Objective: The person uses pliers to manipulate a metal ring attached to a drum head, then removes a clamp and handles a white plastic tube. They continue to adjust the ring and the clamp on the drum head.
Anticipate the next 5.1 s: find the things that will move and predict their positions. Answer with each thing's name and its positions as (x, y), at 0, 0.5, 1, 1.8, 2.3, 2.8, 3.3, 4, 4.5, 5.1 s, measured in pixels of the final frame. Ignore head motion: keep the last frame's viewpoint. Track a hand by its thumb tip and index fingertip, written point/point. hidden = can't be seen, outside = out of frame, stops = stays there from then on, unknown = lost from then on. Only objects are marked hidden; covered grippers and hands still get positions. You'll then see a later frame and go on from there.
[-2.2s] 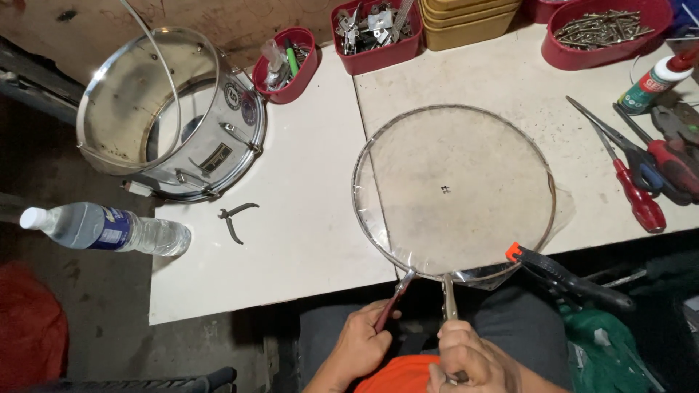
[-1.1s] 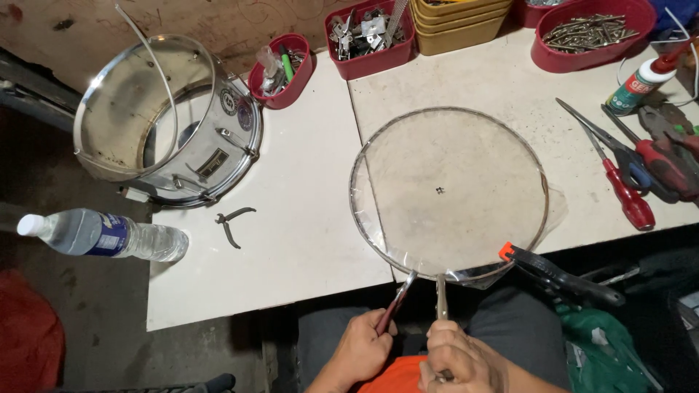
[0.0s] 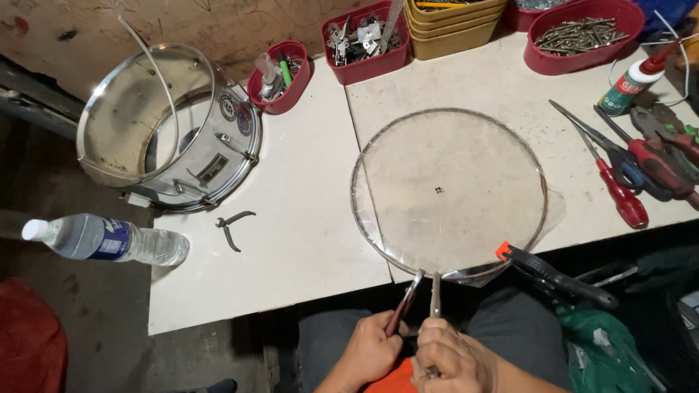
clear drum head with metal ring: (449, 194) (451, 192) (438, 187) (425, 183) (422, 185) (432, 183) stops
red-handled slip-joint pliers: (405, 303) (411, 304) (400, 294) (399, 295) (400, 293) (403, 292) (359, 291) (309, 257) stops
silver locking pliers: (436, 305) (445, 309) hidden hidden hidden hidden hidden hidden (349, 285) (290, 232)
left hand: (392, 340)/(400, 337) (400, 340)/(408, 337) (389, 333)/(395, 333) (388, 331)/(404, 306) (388, 328)/(397, 318) (395, 329)/(398, 332) (352, 331)/(363, 320) (382, 306)/(378, 324) (369, 298)/(363, 280) (286, 244)/(283, 226)
right hand: (418, 356)/(432, 372) (414, 376)/(433, 365) (465, 292)/(462, 278) (444, 268)/(445, 252) (440, 271)/(441, 257) (438, 271)/(438, 256) (440, 267)/(442, 253) (415, 357)/(400, 342) (405, 357)/(383, 345) (533, 309)/(534, 300)

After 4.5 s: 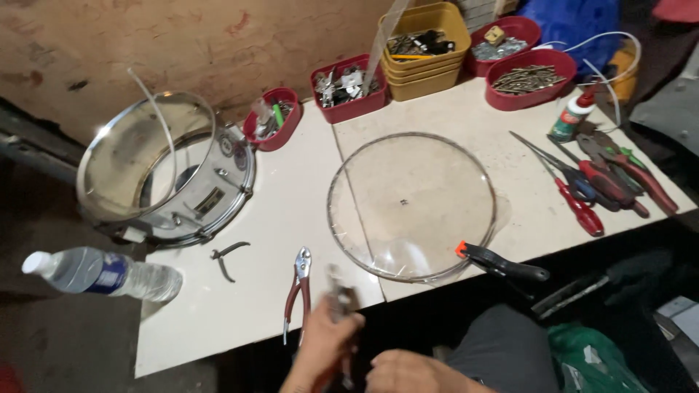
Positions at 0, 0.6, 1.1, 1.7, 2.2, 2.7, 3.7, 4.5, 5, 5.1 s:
clear drum head with metal ring: (412, 206) (412, 206) (410, 202) (413, 187) stops
black spring clamp with orange tips: (499, 263) (499, 263) (501, 265) (421, 275) stops
silver locking pliers: (341, 306) (281, 262) (272, 272) stops
left hand: (361, 317)/(355, 301) (277, 274)/(275, 256) (372, 266)/(360, 253) (340, 246)/(340, 229) (343, 253)/(345, 237) (345, 250)/(345, 235) (342, 247)/(335, 220) (345, 240)/(338, 220) stops
right hand: (399, 373)/(377, 365) (516, 322)/(515, 313) (511, 293)/(520, 280) (493, 264)/(491, 259) (509, 214)/(509, 208) (514, 213)/(513, 206) (526, 214)/(532, 210) (515, 217)/(518, 220) stops

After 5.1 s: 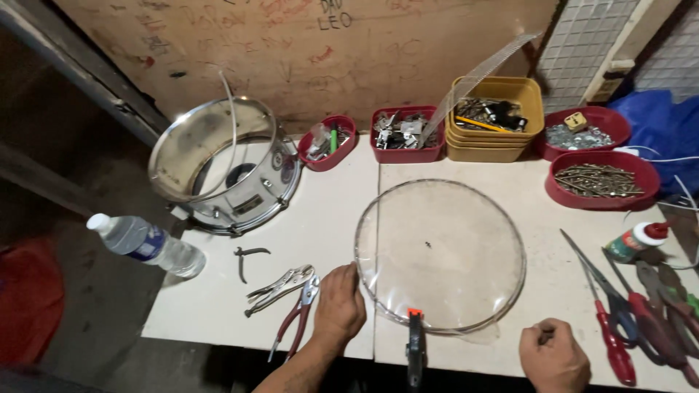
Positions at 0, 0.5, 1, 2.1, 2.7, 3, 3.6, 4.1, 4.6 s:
left hand: (354, 288)/(355, 265) (352, 291)/(353, 265) (348, 292)/(346, 271) (347, 312)/(354, 287) (347, 313)/(352, 284) (349, 313)/(353, 284) (350, 315)/(354, 284) (356, 323)/(356, 289) (356, 330)/(357, 291)
right hand: (537, 328)/(539, 329) (539, 324)/(546, 324) (536, 320)/(543, 317) (538, 324)/(542, 318) (537, 325)/(542, 318) (540, 330)/(546, 328) (539, 324)/(546, 322) outside (403, 363)/(407, 371)

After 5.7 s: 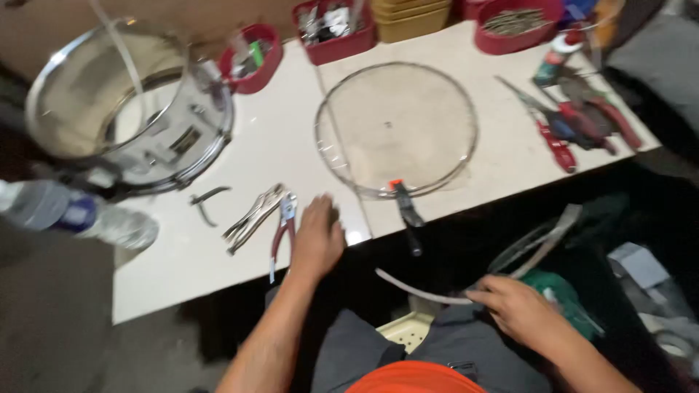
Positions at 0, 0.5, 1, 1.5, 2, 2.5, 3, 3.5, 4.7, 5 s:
bent white plastic tube: (470, 300) (453, 303) (425, 293) (400, 295) (413, 264) (431, 243) (436, 208) (438, 203) (381, 281) (372, 221)
left hand: (337, 226)/(330, 197) (384, 274)/(388, 265) (336, 267)/(343, 265) (317, 279)/(319, 284) (315, 285)/(319, 278) (327, 279)/(333, 265) (328, 250)/(336, 252) (330, 258)/(336, 251) (358, 229)/(357, 224) (359, 217)/(356, 219)
right hand: (489, 306)/(469, 296) (471, 313)/(457, 292) (477, 304)/(467, 286) (506, 256)/(506, 226) (523, 237)/(510, 222) (534, 245)/(528, 232) (544, 217)/(538, 211) (554, 218)/(551, 209) (491, 173)/(485, 138) (486, 229)/(470, 205)

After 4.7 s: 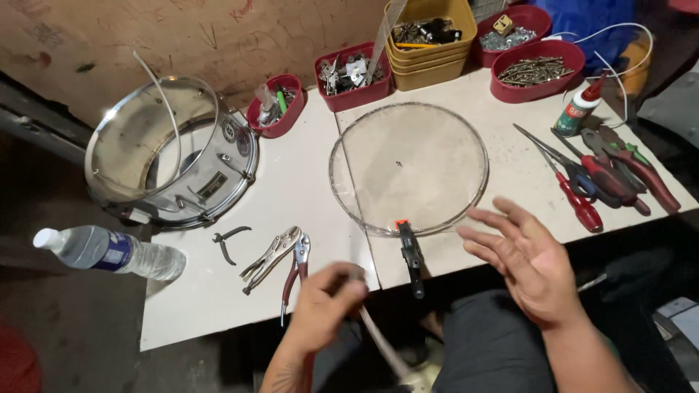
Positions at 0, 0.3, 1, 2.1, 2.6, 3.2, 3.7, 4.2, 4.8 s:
clear drum head with metal ring: (408, 169) (408, 169) (408, 169) (405, 177) (399, 175) (401, 174) (409, 183) (408, 177) (406, 164)
black spring clamp with orange tips: (411, 253) (411, 253) (411, 253) (403, 266) (389, 260) (393, 262) (405, 273) (394, 247) (394, 247)
bent white plastic tube: (382, 344) (379, 275) (482, 350) (472, 333) (443, 293) (444, 291) (445, 278) (445, 270) (449, 254)
left hand: (362, 286)/(362, 281) (365, 271)/(363, 272) (369, 325)/(381, 328) (421, 309)/(399, 311) (394, 293)/(380, 296) (400, 302)/(405, 316) (418, 320)/(415, 336) (342, 256)/(345, 263) (362, 208)/(341, 244)
right hand: (499, 242)/(494, 203) (498, 292)/(484, 262) (569, 300)/(557, 291) (537, 267)/(528, 257) (503, 231)/(500, 227) (502, 226)/(498, 225) (505, 219)/(503, 215) (505, 216)/(502, 213) (482, 201)/(499, 215)

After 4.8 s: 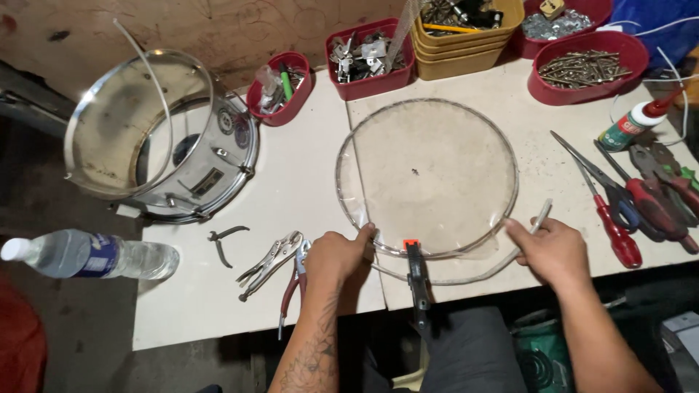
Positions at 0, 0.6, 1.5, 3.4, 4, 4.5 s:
clear drum head with metal ring: (426, 178) (403, 169) (392, 201) stops
bent white plastic tube: (464, 281) (463, 264) (526, 323) outside hidden hidden
left hand: (372, 224)/(347, 259) (364, 232)/(346, 249) (384, 315)/(378, 320) (394, 356)/(390, 357) (395, 357)/(391, 356) (388, 361)/(384, 359)
right hand: (507, 221)/(523, 237) (491, 195)/(527, 209) (602, 298)/(603, 287) outside unknown

